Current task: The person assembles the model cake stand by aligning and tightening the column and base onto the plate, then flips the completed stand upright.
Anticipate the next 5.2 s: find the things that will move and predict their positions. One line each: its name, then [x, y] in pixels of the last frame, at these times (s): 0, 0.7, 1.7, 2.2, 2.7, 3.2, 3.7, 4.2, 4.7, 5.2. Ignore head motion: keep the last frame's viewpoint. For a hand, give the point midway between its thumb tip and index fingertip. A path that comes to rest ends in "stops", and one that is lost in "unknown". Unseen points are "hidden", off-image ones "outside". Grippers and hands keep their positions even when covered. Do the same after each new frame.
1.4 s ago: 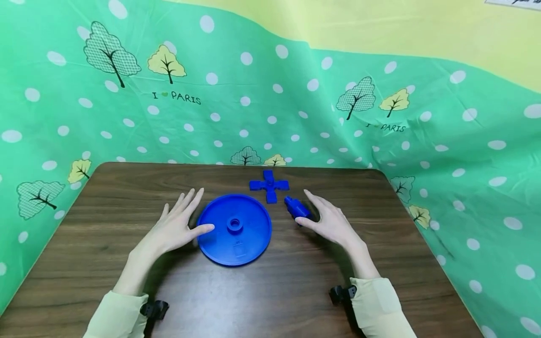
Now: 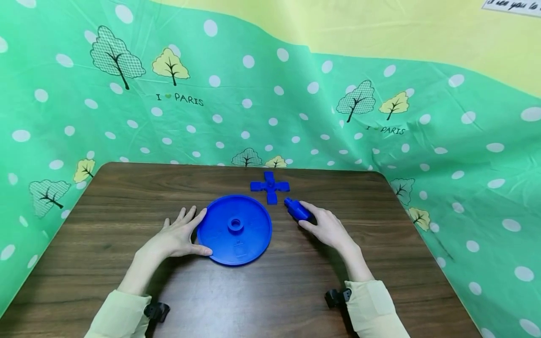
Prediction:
round blue plate: [234, 230] [242, 235] [248, 237] stops
blue cylindrical column: [298, 210] [300, 214] [301, 216] [301, 216] [301, 216] [301, 217] [301, 217] [304, 215] [308, 207] [308, 207]
left hand: [216, 232] [222, 237] [229, 238] [229, 238] unknown

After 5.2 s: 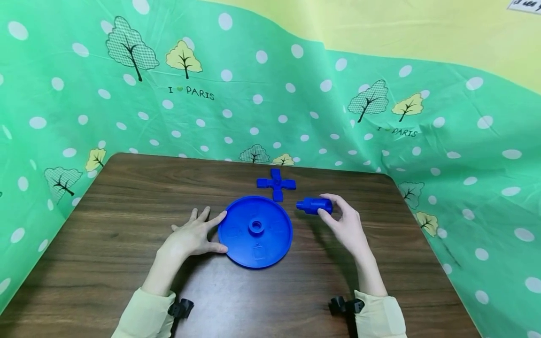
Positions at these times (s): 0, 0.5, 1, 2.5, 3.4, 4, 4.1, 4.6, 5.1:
blue cylindrical column: [315, 207] [314, 207] [314, 207] [281, 205] [265, 215] [263, 217] stops
right hand: [329, 203] [327, 204] [327, 205] [290, 201] [274, 210] [269, 211] stops

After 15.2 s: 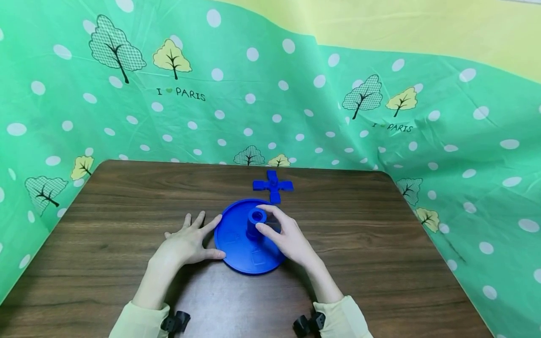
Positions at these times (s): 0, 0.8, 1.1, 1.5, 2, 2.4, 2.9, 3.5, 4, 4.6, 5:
blue cross-shaped base: [273, 186] [273, 186] [273, 186] [273, 186] [273, 186] [273, 186] [273, 186] [274, 184] [275, 178] [282, 176] [279, 184]
right hand: [264, 216] [262, 217] [267, 209] [280, 197] [292, 182] [290, 180] [291, 184] [293, 184] [295, 175] [305, 179] [303, 188]

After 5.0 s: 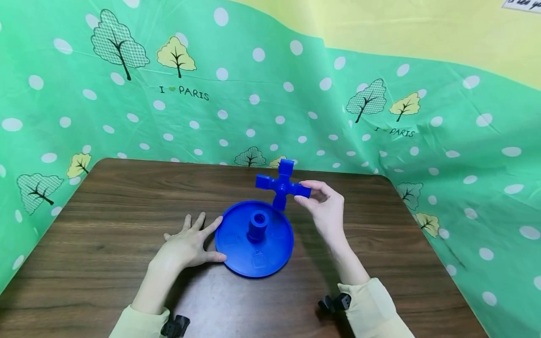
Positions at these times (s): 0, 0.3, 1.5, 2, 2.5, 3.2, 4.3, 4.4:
blue cross-shaped base: [283, 186] [279, 191] [258, 207] [260, 210] [261, 214] stops
right hand: [307, 191] [303, 198] [288, 213] [284, 221] [285, 218] [290, 221] [291, 211] [291, 213]

